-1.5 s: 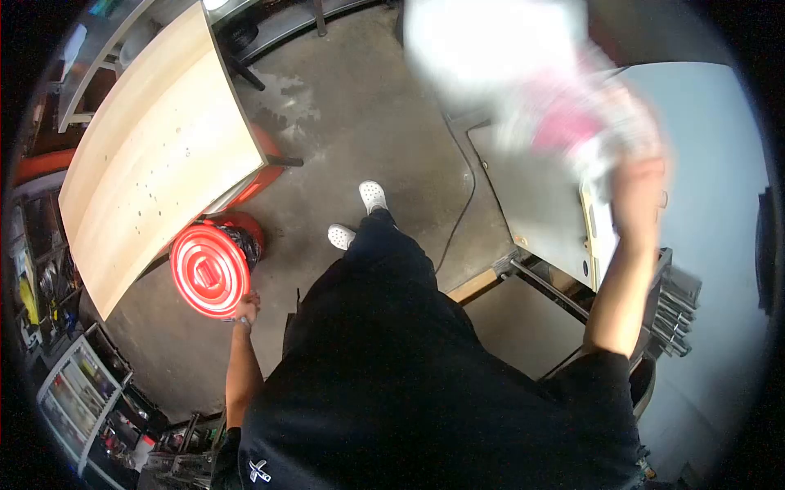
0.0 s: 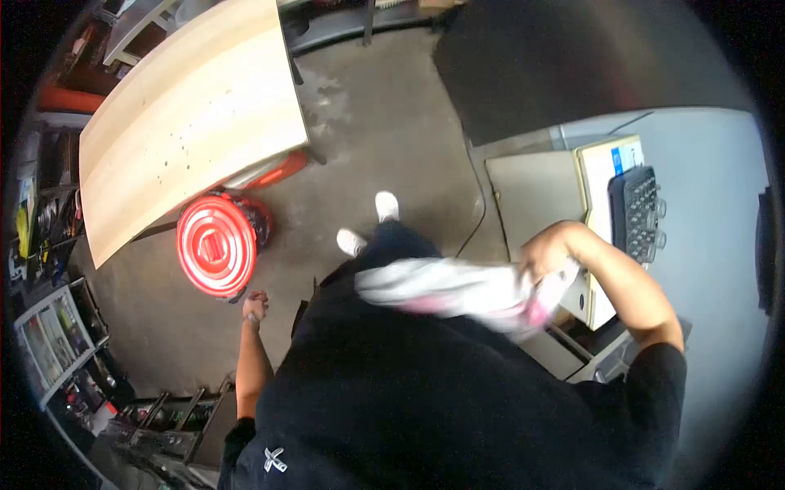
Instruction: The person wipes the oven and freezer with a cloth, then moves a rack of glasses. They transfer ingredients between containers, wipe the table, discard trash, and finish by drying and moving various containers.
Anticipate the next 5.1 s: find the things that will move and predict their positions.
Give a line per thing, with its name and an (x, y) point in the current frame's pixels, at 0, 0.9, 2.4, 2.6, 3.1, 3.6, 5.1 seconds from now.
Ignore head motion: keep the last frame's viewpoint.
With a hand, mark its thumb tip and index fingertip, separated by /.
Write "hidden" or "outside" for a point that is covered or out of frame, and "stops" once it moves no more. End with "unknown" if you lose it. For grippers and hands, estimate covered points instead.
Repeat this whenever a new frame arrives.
white and pink cloth: (472, 292) hidden hidden hidden (222, 394) (291, 382) (206, 401)
black-handled kitchen knife: hidden hidden hidden hidden hidden (174, 487) (196, 483)
left hand: (262, 294)/(264, 290) (289, 269)/(291, 269) (272, 294)/(278, 291) (290, 358)/(292, 353) (202, 410)/(198, 401) (266, 396)/(272, 396) (184, 426)/(189, 416)

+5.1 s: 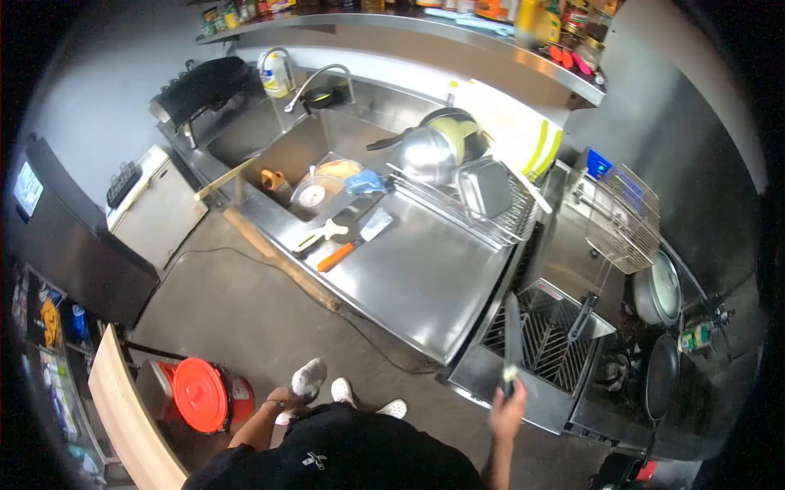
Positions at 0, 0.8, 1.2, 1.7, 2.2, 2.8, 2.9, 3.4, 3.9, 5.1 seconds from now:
white and pink cloth: (308, 379) (340, 245) (377, 277) (401, 292) (405, 294) (405, 294) (405, 294) (405, 294) hidden hidden
black-handled kitchen knife: (512, 348) hidden hidden (380, 243) (380, 243) (380, 243) (380, 243) (380, 243) hidden hidden
round steel mixing bowl: (427, 156) (427, 156) (427, 156) (428, 157) (423, 170) (424, 166) (424, 163) (435, 153) (471, 370) hidden
square steel food pan: (485, 189) (485, 189) (485, 189) (485, 189) (486, 184) (521, 190) (531, 193) (481, 317) (376, 483) outside
left hand: (312, 399)/(298, 393) (319, 300)/(313, 278) (362, 317)/(362, 295) (422, 180)/(448, 144) (439, 160)/(451, 141) (458, 147)/(449, 138) (460, 141)/(451, 133) (459, 131)/(451, 129) (480, 406)/(484, 388) unknown
right hand: (503, 388)/(517, 377) (329, 245)/(339, 222) (407, 272)/(409, 275) (444, 278)/(445, 271) (462, 184)/(490, 160) (533, 189)/(555, 180) (543, 195)/(564, 185) (505, 343)/(531, 337) outside outside

